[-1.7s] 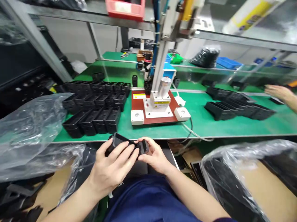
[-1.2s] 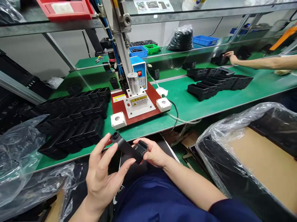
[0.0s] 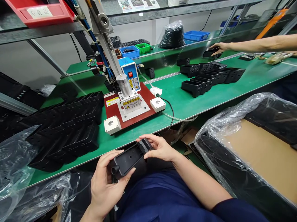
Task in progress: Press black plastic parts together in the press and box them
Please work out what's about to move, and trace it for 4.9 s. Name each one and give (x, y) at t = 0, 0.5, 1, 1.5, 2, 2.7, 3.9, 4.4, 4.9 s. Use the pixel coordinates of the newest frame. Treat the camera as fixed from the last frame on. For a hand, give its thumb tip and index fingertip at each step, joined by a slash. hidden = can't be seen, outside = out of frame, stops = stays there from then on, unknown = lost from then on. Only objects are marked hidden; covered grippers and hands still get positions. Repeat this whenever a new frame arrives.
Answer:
black plastic bracket: (129, 160) (127, 158) (135, 160) (125, 114) (119, 75) (120, 74) (120, 77) stops
left hand: (130, 167)/(118, 153) (127, 165)/(113, 151) (130, 171)/(131, 161) (117, 121)/(111, 107) (110, 69)/(113, 70) (109, 69)/(111, 69) (58, 144)/(60, 140) outside (39, 152)/(39, 151)
right hand: (145, 160)/(139, 138) (143, 160)/(137, 141) (147, 153)/(136, 141) (134, 108)/(133, 93) (127, 76)/(128, 68) (130, 75)/(129, 69) unknown

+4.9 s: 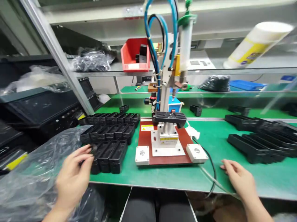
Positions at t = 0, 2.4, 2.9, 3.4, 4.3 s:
black plastic tray shell: hidden hidden hidden outside (167, 203)

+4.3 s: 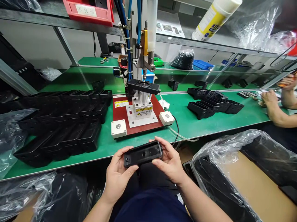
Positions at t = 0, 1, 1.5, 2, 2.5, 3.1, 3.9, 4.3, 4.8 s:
black plastic tray shell: (143, 154) (147, 153) (149, 153) (151, 89) (146, 77) (145, 75) (144, 80) (146, 72) (147, 78)
left hand: (136, 164)/(129, 149) (139, 160)/(132, 146) (141, 160)/(134, 147) (141, 94)/(140, 86) (134, 71)/(138, 79) (132, 74)/(138, 73) (128, 76)/(132, 84) (133, 68)/(135, 75) (133, 75)/(136, 77)
right hand: (154, 161)/(155, 138) (158, 162)/(158, 140) (159, 161)/(158, 140) (157, 94)/(158, 84) (155, 76)/(152, 81) (159, 76)/(150, 79) (165, 75)/(157, 73) (162, 67)/(155, 69) (162, 76)/(156, 74)

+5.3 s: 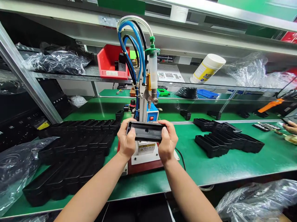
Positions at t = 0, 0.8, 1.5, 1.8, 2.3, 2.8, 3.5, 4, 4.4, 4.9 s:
black plastic bracket: (146, 139) (139, 215) (142, 189) (139, 197) (141, 200) (144, 190) outside outside outside outside
black plastic tray shell: (146, 130) outside (141, 209) (138, 217) (141, 221) (145, 209) outside outside outside outside
left hand: (132, 129)/(136, 123) outside/(134, 215) (135, 205)/(134, 182) (140, 218)/(137, 197) (144, 218)/(140, 198) (151, 214)/(146, 196) outside/(151, 205) outside/(148, 221) outside/(148, 214) outside
right hand: (164, 128)/(158, 123) outside/(141, 204) (147, 215)/(151, 196) outside/(147, 206) outside/(149, 211) outside/(151, 203) outside/(146, 220) outside outside outside

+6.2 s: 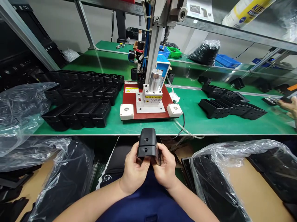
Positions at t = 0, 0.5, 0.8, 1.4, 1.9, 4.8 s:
black plastic bracket: (148, 137) (148, 133) (141, 132) (136, 133) (148, 131) hidden
black plastic tray shell: (148, 151) (147, 143) (141, 144) (138, 145) (141, 142) hidden
left hand: (150, 154)/(147, 145) (151, 146)/(150, 141) (139, 137)/(142, 134) (142, 139)/(141, 134) (154, 149)/(148, 137) unknown
right hand: (151, 157)/(152, 147) (150, 150)/(150, 144) (145, 155)/(150, 139) (149, 155)/(149, 143) (163, 165)/(163, 140) unknown

